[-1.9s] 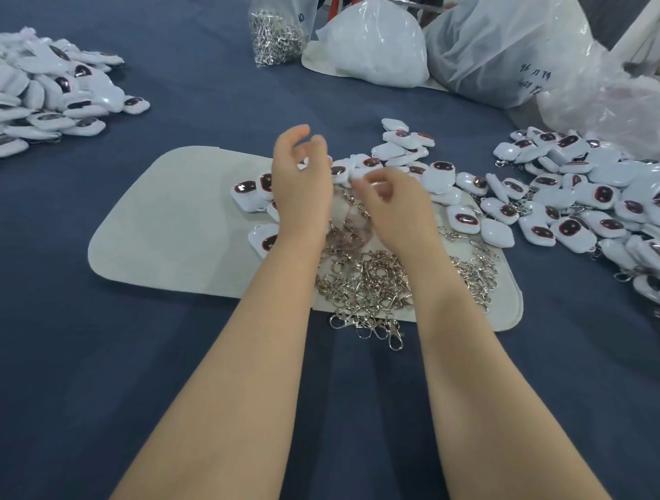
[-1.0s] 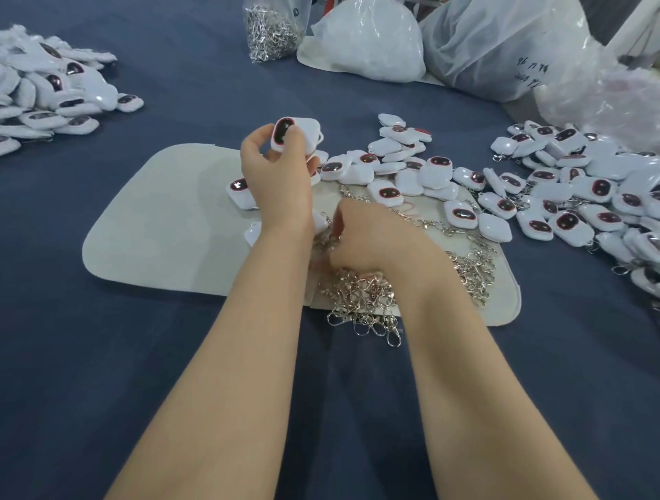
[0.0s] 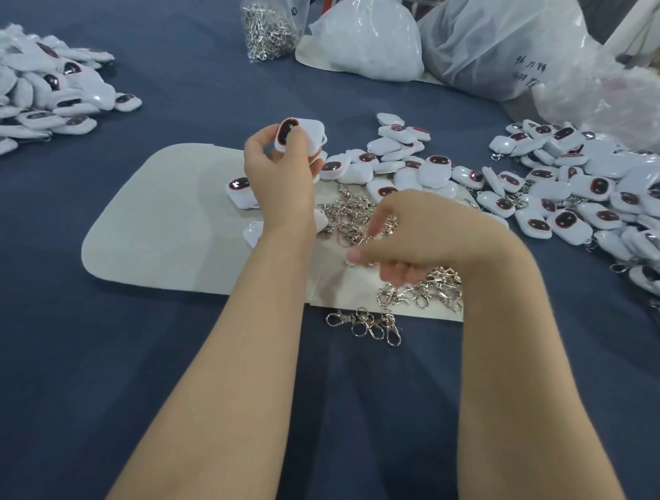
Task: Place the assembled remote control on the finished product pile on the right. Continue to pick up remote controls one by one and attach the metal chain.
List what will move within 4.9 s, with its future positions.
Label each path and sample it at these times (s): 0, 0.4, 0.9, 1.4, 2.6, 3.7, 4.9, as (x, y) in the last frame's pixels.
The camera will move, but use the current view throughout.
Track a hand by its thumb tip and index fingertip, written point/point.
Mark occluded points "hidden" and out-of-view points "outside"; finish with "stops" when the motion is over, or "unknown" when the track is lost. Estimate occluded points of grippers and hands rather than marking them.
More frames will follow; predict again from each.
white remote with red-rimmed black panel: (300, 136) (308, 139) (309, 141) (317, 146) (345, 171) (348, 172) (355, 175)
silver metal clasp chain: (393, 331) (393, 331) (393, 331) (359, 317) (377, 177) (367, 175) (371, 170)
left hand: (299, 135)/(289, 133) (306, 134)/(296, 133) (308, 138)/(297, 135) (317, 143)/(307, 140) (348, 169)/(332, 141) (349, 166)/(358, 172) (358, 166)/(362, 166)
right hand: (343, 253)/(369, 249) (339, 317)/(351, 305) (361, 248)/(386, 254) (354, 316)/(363, 287) (377, 184)/(374, 176) (379, 171)/(367, 155) (376, 172)/(380, 163)

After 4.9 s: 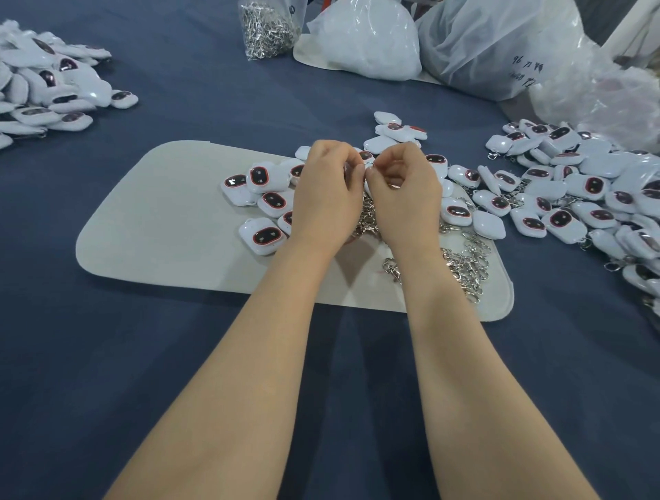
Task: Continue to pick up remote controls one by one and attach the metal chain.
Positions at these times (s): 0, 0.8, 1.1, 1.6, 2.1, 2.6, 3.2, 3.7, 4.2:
white remote with red-rimmed black panel: (351, 173) (351, 173) (352, 171) (351, 172) (349, 174) (347, 166) (346, 161) (348, 158) (343, 149)
left hand: (354, 164)/(358, 165) (356, 168)/(360, 156) (367, 169)/(350, 154) (367, 169)/(353, 155) (365, 170)/(349, 158) (358, 164)/(347, 150) (346, 150)/(334, 161) (345, 151)/(335, 138) (340, 145)/(333, 125)
right hand: (372, 170)/(376, 161) (386, 174)/(384, 168) (390, 176)/(387, 169) (386, 178)/(382, 171) (383, 181)/(377, 178) (378, 175)/(372, 166) (375, 163)/(377, 160) (383, 165)/(379, 158) (367, 170)/(365, 156)

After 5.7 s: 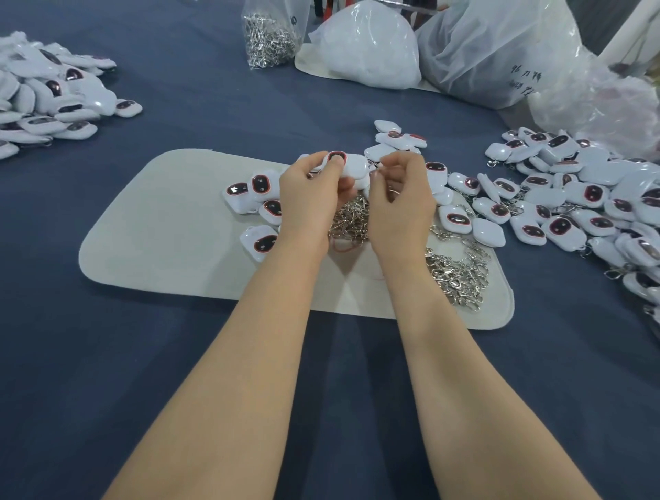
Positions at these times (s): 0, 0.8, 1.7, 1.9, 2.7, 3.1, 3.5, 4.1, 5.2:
white remote with red-rimmed black panel: (348, 165) (345, 158) (350, 170) (352, 165) (354, 167) (351, 160) (349, 161) (361, 163) (487, 211)
silver metal clasp chain: (375, 167) (373, 167) (377, 170) (377, 174) (377, 166) (373, 175) (370, 181) (371, 194) hidden
left hand: (338, 162)/(337, 158) (339, 150)/(334, 137) (340, 163)/(342, 160) (349, 155)/(345, 140) (341, 165)/(347, 165) (348, 151)/(346, 134) (344, 149)/(339, 128) (357, 154)/(357, 156) (330, 163)/(338, 158)
right hand: (379, 173)/(381, 161) (374, 176)/(373, 162) (384, 174)/(378, 167) (386, 179)/(377, 172) (381, 170)/(384, 160) (380, 178)/(371, 171) (376, 161)/(371, 157) (370, 169)/(368, 173) (378, 206)/(397, 185)

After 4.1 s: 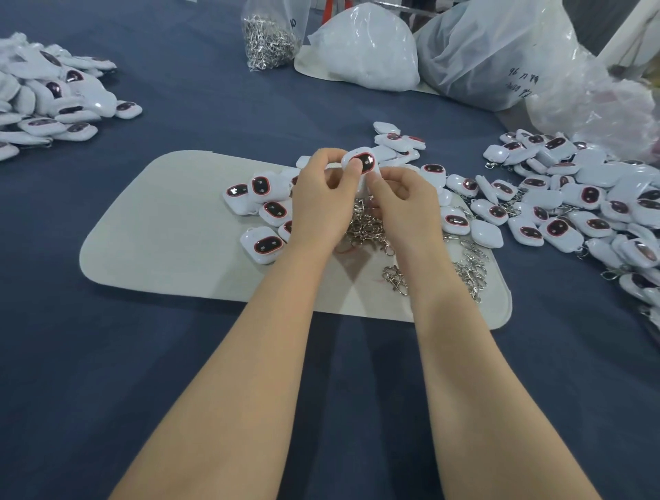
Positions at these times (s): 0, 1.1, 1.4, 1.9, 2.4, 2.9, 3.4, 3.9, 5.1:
white remote with red-rimmed black panel: (360, 165) (485, 213) stops
white remote with red-rimmed black panel: hidden (385, 208) (374, 167) (304, 159) (317, 170) (334, 162) (327, 164) (330, 166) (334, 163)
silver metal clasp chain: hidden hidden hidden (353, 216) (377, 198) (377, 180) (370, 183) stops
left hand: (356, 157)/(356, 159) (329, 165)/(337, 160) (358, 156)/(364, 170) (294, 168)/(303, 157) (331, 170)/(353, 161) (382, 180)/(379, 175) (361, 174)/(361, 178) (364, 180)/(368, 182) (363, 181)/(367, 185)
right hand: (369, 171)/(367, 175) (377, 208)/(395, 186) (368, 167)/(386, 163) (335, 218)/(356, 209) (379, 182)/(377, 181) (382, 169)/(373, 173) (380, 176)/(371, 179) (380, 176)/(376, 174) (376, 183)/(377, 174)

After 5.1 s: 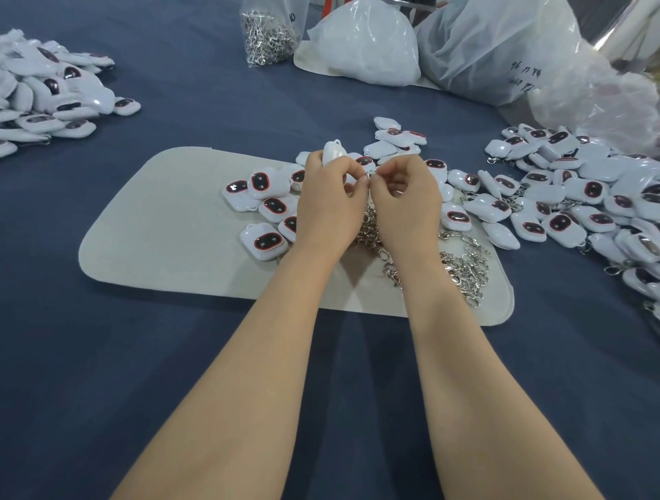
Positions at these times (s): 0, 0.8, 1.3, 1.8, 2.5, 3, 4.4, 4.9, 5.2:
white remote with red-rimmed black panel: (334, 158) (335, 158) (337, 149) (340, 151) (341, 155) (343, 157) (363, 182) stops
silver metal clasp chain: (369, 177) (365, 180) (369, 174) (373, 172) (367, 177) (370, 178) (384, 180) stops
left hand: (364, 177)/(368, 180) (352, 176)/(359, 180) (360, 167)/(360, 171) (365, 170)/(367, 173) (358, 171)/(361, 175) (362, 172)/(366, 174) (371, 179)/(367, 164) stops
right hand: (377, 178)/(378, 169) (373, 185)/(371, 178) (369, 177)/(373, 171) (375, 180)/(377, 175) (370, 181)/(371, 171) (374, 180)/(379, 175) (394, 180)/(391, 175) (387, 184)/(380, 180) (388, 184)/(381, 178)

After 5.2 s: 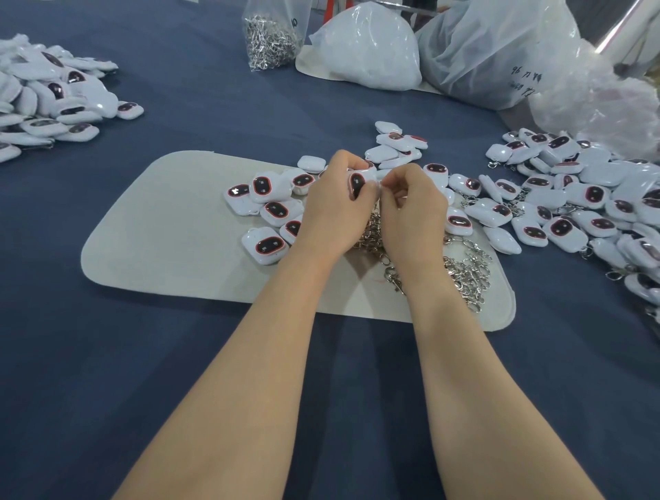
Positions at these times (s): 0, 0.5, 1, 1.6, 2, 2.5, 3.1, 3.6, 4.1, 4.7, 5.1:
white remote with red-rimmed black panel: (362, 183) (359, 182) (353, 170) (352, 173) (351, 173) (352, 167) (352, 174) (355, 166) (354, 172) (354, 176) (350, 170)
silver metal clasp chain: (381, 185) (380, 173) (373, 186) (378, 167) (378, 175) (369, 187) (378, 168) (372, 181) (377, 164) (379, 174) (377, 177)
left hand: (371, 179)/(366, 166) (356, 174)/(359, 170) (354, 164)/(356, 158) (344, 165)/(348, 173) (346, 162)/(343, 156) (350, 159)/(353, 140) (343, 162)/(350, 168) (356, 158)/(360, 136) (347, 166)/(352, 170) (347, 169)/(352, 170) (342, 160)/(342, 149)
right hand: (390, 189)/(382, 183) (386, 175)/(384, 168) (385, 183)/(375, 178) (380, 171)/(379, 166) (389, 176)/(380, 170) (377, 186)/(371, 178) (385, 173)/(378, 165) (383, 182)/(373, 178) (379, 170)/(377, 161) (389, 173)/(381, 167) (387, 178)/(377, 171)

